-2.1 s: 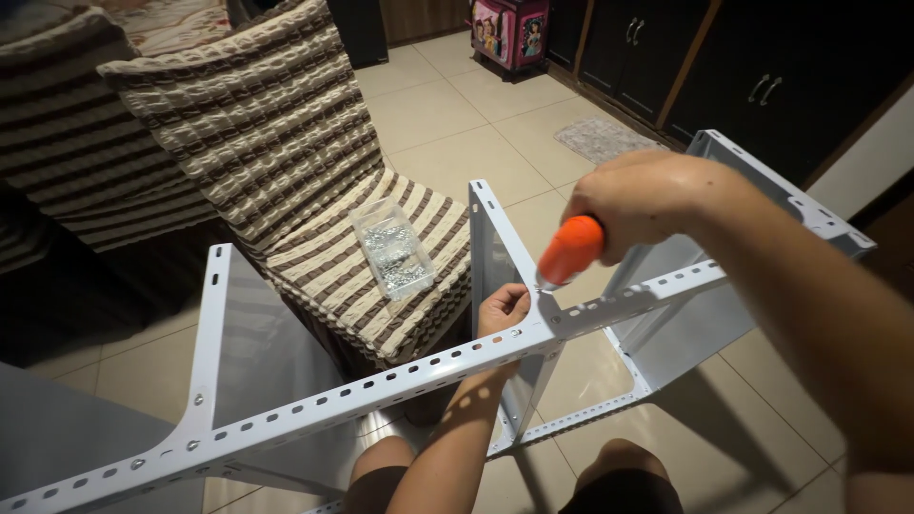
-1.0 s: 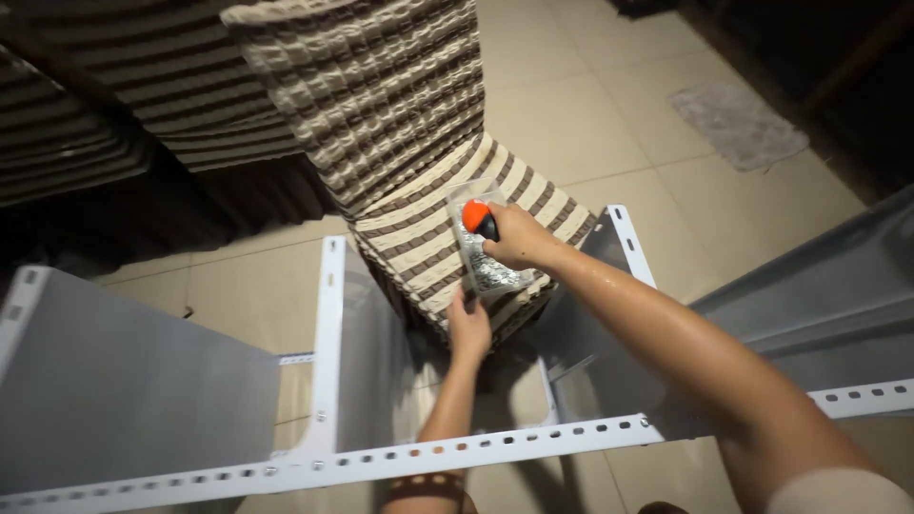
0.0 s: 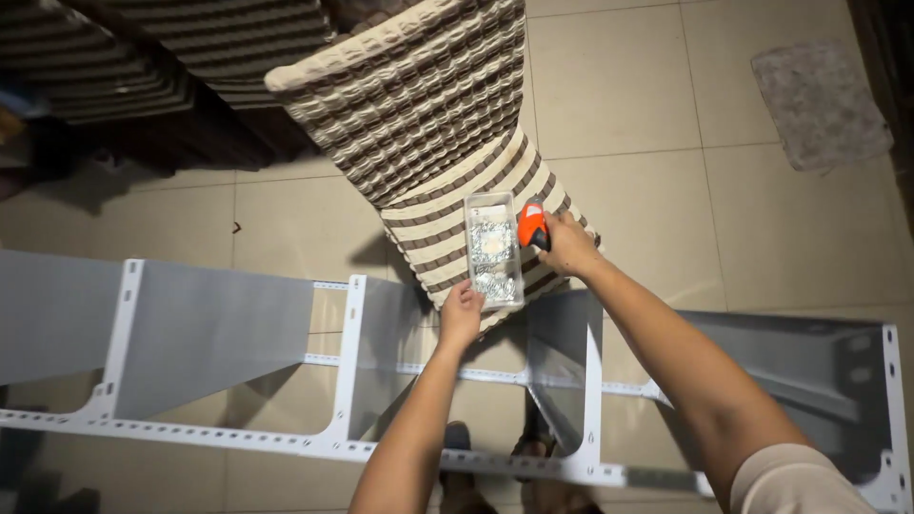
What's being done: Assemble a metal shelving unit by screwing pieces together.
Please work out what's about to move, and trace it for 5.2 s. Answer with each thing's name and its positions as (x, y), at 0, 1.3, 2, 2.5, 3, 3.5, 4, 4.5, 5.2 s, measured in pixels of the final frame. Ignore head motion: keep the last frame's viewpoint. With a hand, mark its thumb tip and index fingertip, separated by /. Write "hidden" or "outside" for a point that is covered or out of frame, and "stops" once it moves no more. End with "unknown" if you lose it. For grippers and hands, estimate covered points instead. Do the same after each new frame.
handful of small silver nuts: hidden hidden (505, 290) (495, 285) (486, 292) (487, 296) (473, 286) (464, 302) (448, 305)
left hand: (480, 294)/(469, 282) (505, 301)/(506, 298) (499, 284)/(503, 280) (488, 281)/(496, 278) (483, 284)/(500, 270) (478, 285)/(485, 278) (459, 270)/(477, 267) (461, 293)/(465, 285) (443, 295)/(450, 288)
right hand: (541, 256)/(546, 210) (543, 242)/(543, 222) (526, 264)/(519, 255) (510, 267)/(494, 268) (520, 255)/(495, 260) (515, 275)/(509, 267) (487, 265)/(480, 253) (482, 255)/(481, 243) (498, 233)/(492, 232)

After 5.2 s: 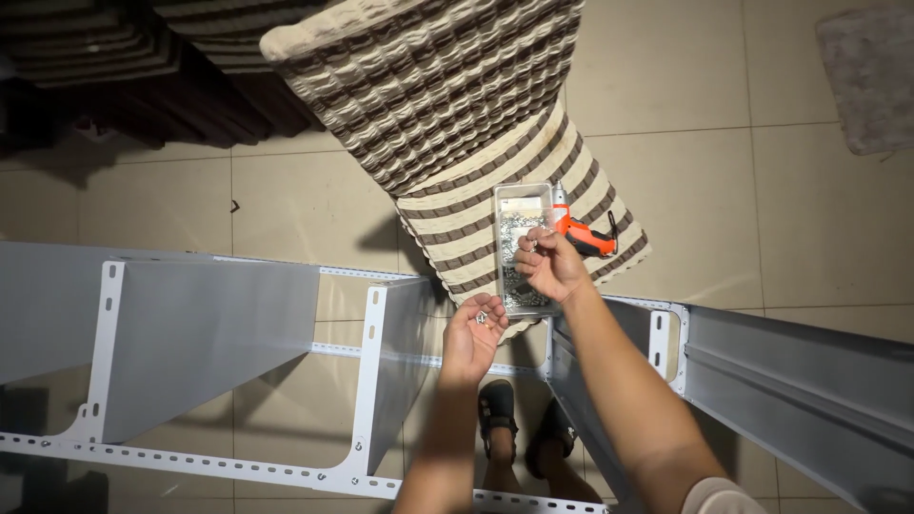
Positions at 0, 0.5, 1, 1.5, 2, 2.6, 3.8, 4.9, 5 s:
handful of small silver nuts: (481, 317) (480, 335) (486, 359) (481, 372) (488, 363) hidden hidden hidden hidden
handful of small silver bolts: (536, 247) (553, 272) hidden hidden hidden (681, 389) hidden hidden hidden
left hand: (476, 305)/(484, 297) (478, 326)/(484, 309) (480, 347)/(493, 331) (464, 348)/(490, 349) (480, 338)/(502, 335) (582, 386)/(582, 413) outside outside outside
right hand: (542, 238)/(534, 237) (599, 237)/(527, 235) (567, 264)/(555, 260) (533, 240)/(531, 242) (523, 248)/(523, 245) (694, 381)/(678, 393) outside outside outside

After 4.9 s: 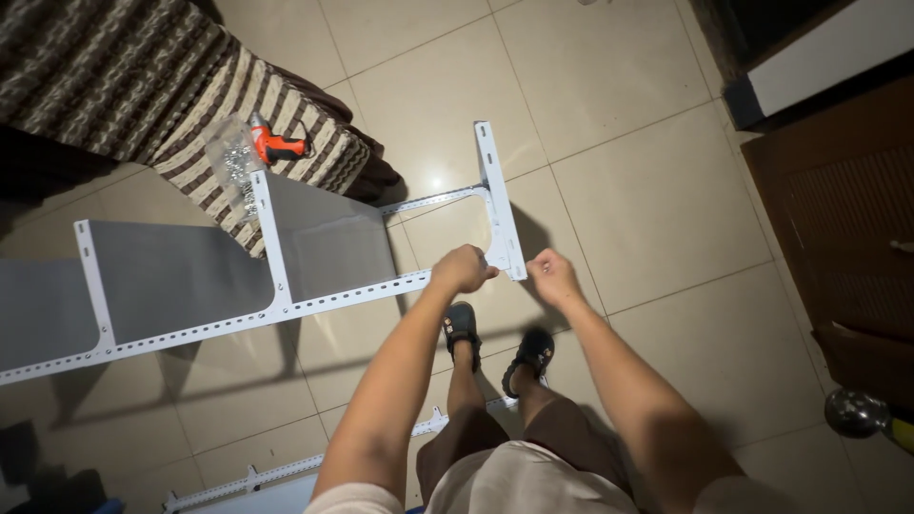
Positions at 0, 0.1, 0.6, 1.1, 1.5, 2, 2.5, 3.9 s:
left hand: (498, 273)/(480, 268) (491, 257)/(478, 245) (470, 254)/(480, 271) (468, 263)/(475, 283) (466, 264)/(474, 281) (463, 269)/(475, 282) (461, 274)/(474, 284) (491, 265)/(484, 263)
right hand: (529, 263)/(534, 265) (540, 255)/(537, 261) (512, 233)/(515, 231) (501, 223)/(511, 218) (505, 224)/(511, 218) (505, 220)/(510, 215) (505, 218)/(513, 213) (500, 214)/(507, 211)

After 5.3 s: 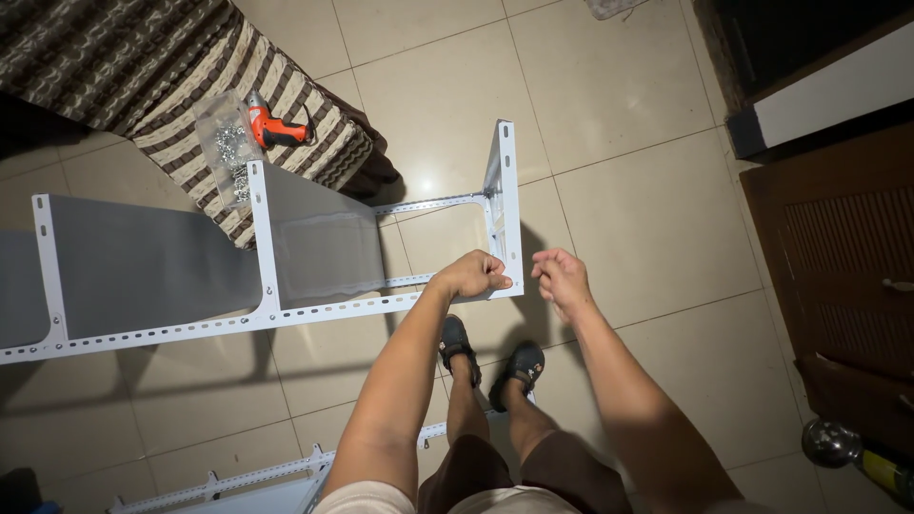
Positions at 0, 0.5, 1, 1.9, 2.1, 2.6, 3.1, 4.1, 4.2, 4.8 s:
handful of small silver bolts: hidden (532, 216) (536, 224) (542, 237) (543, 239) (548, 234) (549, 234) (556, 297) (556, 296) (551, 290)
left hand: (510, 284)/(492, 287) (508, 283)/(499, 288) (508, 282)/(498, 289) (510, 308)/(503, 301) (518, 305)/(517, 297) (518, 303)/(506, 295) (513, 304)/(502, 298) (514, 305)/(517, 298) stops
right hand: (542, 262)/(537, 258) (511, 204)/(515, 212) (514, 210)/(517, 213) (519, 232)/(524, 234) (519, 232)/(523, 234) (522, 227)/(528, 233) (523, 229)/(527, 231) (530, 295)/(527, 291) (529, 295)/(527, 290) (522, 289)/(527, 286)

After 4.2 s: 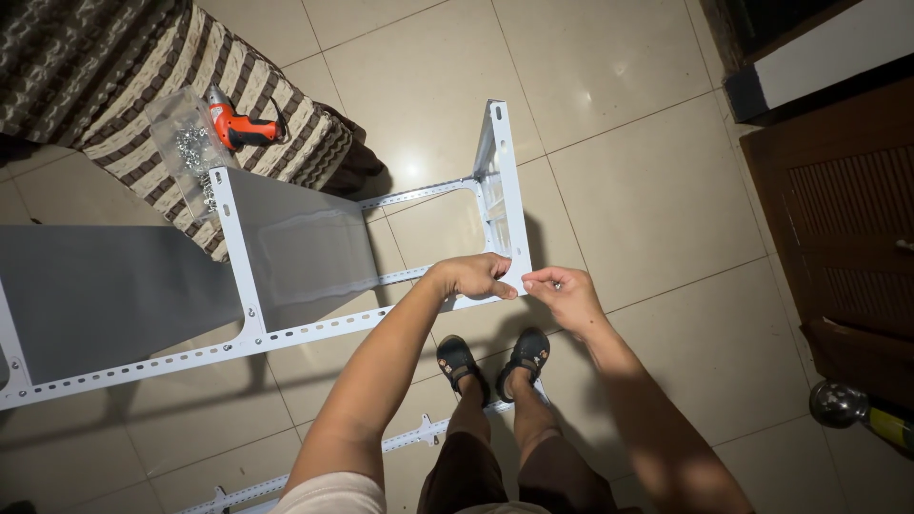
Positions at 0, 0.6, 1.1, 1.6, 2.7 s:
handful of small silver bolts: (556, 284) (550, 278) (545, 280) (548, 276) (531, 301)
gray metal shelf panel: (503, 197) (501, 199) (497, 202) (497, 196) (482, 209)
left hand: (514, 298)/(511, 291) (510, 296)/(510, 287) (506, 299)/(513, 287) (495, 265)/(501, 263) (471, 257)/(484, 275)
right hand: (528, 285)/(526, 280) (520, 279)/(525, 275) (517, 283)/(530, 279) (520, 279)/(528, 278) (500, 298)/(509, 298)

